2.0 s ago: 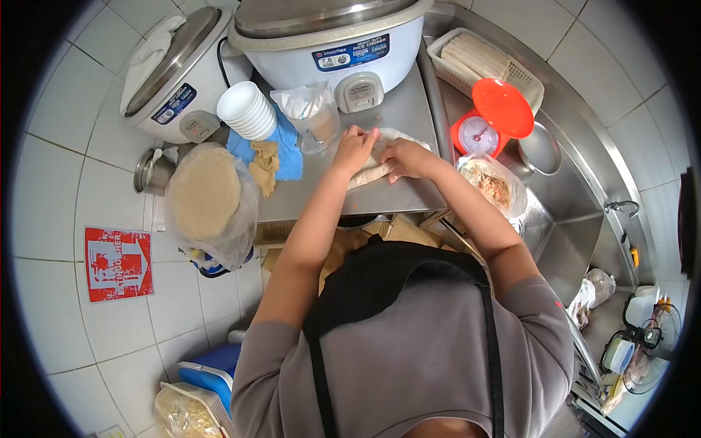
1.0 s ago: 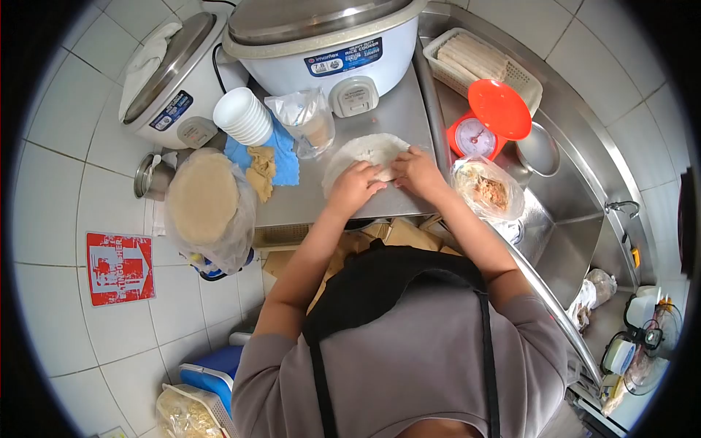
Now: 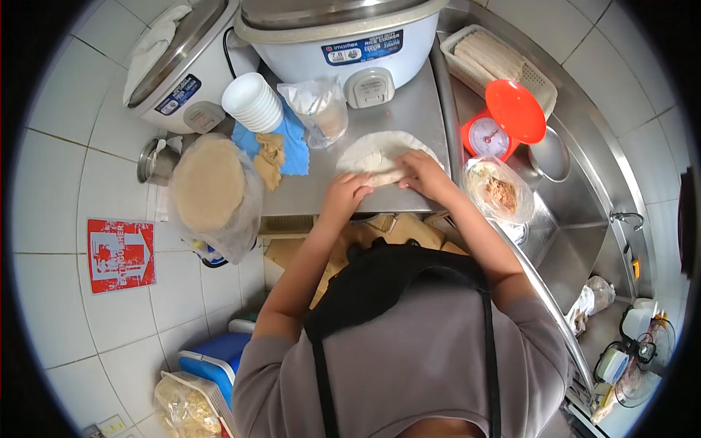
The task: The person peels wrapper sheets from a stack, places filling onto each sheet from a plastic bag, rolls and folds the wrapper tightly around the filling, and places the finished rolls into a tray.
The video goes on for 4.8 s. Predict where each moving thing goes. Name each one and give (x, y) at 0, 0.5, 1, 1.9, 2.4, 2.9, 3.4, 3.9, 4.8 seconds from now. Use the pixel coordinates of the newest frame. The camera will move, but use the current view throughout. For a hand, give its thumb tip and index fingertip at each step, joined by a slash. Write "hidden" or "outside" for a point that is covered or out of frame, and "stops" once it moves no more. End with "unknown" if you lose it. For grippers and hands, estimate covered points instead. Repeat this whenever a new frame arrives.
left hand: (371, 190)/(368, 177) (378, 189)/(380, 175) (383, 189)/(380, 171) (372, 182)/(372, 173) (380, 175)/(380, 164) (354, 190)/(352, 172) (355, 189)/(351, 172) (354, 189)/(347, 175) (360, 189)/(357, 179)
right hand: (401, 182)/(399, 166) (406, 176)/(406, 167) (398, 182)/(393, 169) (389, 173)/(386, 170) (411, 162)/(411, 158) (391, 175)/(389, 163) (549, 155)/(551, 170) (489, 131)/(474, 128) (409, 154)/(420, 143)

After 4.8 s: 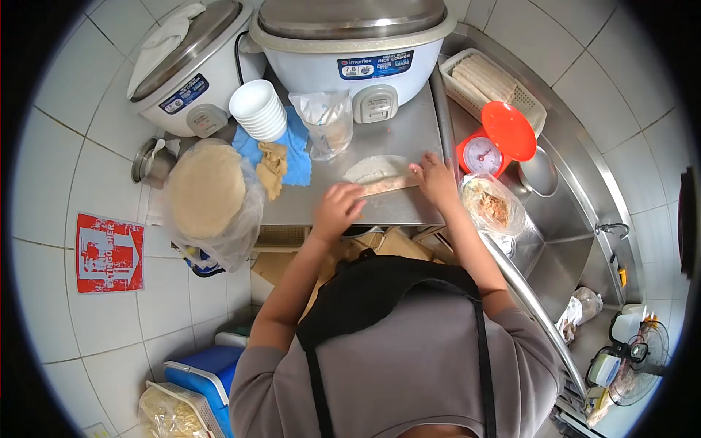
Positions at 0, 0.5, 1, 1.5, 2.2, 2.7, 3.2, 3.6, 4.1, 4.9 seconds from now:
filled spring roll wrapper: (382, 184) (384, 173) (381, 157) (392, 151) (404, 174) (383, 213) (376, 205) (366, 172) (372, 175) (377, 198)
left hand: (364, 200)/(362, 190) (379, 181)/(379, 167) (378, 167)/(377, 150) (402, 152)/(396, 132) (426, 155)/(417, 149) (419, 220)/(406, 213) (412, 199)/(403, 189) (392, 150)/(386, 143) (396, 138)/(393, 139) (385, 169)/(402, 188)
right hand: (410, 169)/(420, 159) (396, 171)/(394, 170) (388, 155)/(387, 150) (399, 161)/(391, 129) (415, 172)/(412, 151) (412, 189)/(394, 179) (400, 177)/(395, 177) (386, 146)/(372, 133) (384, 141)/(379, 134) (407, 171)/(382, 165)

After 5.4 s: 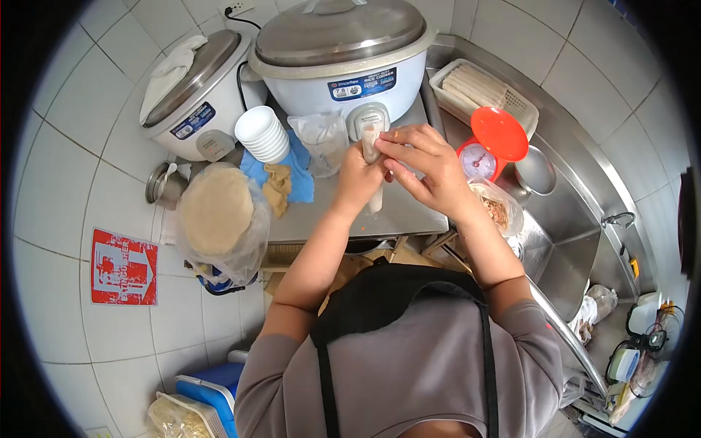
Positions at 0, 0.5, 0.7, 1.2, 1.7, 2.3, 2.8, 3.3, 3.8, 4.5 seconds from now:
filled spring roll wrapper: (372, 165) (373, 176) (376, 192) (373, 190) (361, 172) (361, 179) (389, 191) (396, 174) (407, 172) (437, 154)
left hand: (394, 150)/(394, 148) (400, 167)/(393, 168) (407, 189)/(396, 185) (408, 174)/(399, 173) (367, 134)/(365, 130) (329, 135)/(343, 149) (386, 216)/(376, 185) (397, 188)/(391, 156) (421, 154)/(414, 150) (409, 93)/(409, 105)
right hand: (391, 167)/(382, 145) (396, 168)/(384, 157) (400, 165)/(380, 162) (386, 162)/(386, 164) (368, 153)/(357, 146) (371, 202)/(368, 188) (397, 213)/(399, 184) (417, 182)/(409, 165) (413, 164)/(413, 150) (437, 160)/(425, 150)

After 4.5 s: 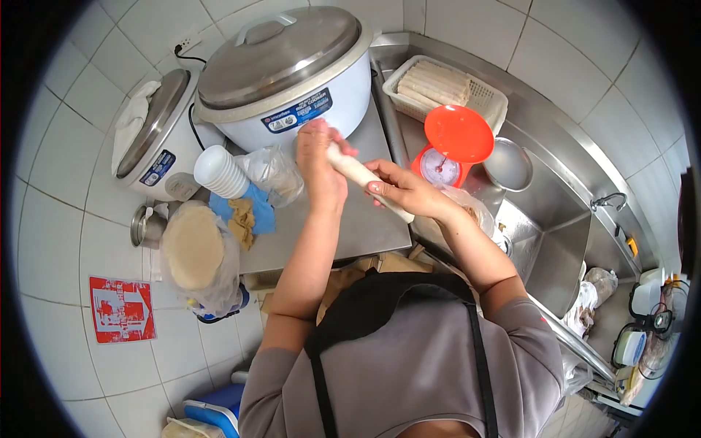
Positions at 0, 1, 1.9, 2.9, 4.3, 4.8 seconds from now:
filled spring roll wrapper: (368, 181) (425, 93) hidden hidden hidden hidden
thin round wrapper sheet: (194, 247) (194, 247) (191, 251) (194, 246) (217, 239) (342, 204)
left hand: (323, 123)/(328, 135) (227, 272)/(230, 266) (214, 246)/(211, 247) (202, 242)/(208, 244) (136, 203)/(145, 203) (297, 243)/(297, 233)
right hand: (370, 187)/(360, 175) (418, 101)/(414, 91) (380, 98)/(368, 77) (216, 244)/(211, 244) (225, 219)/(211, 202) (405, 205)/(396, 203)

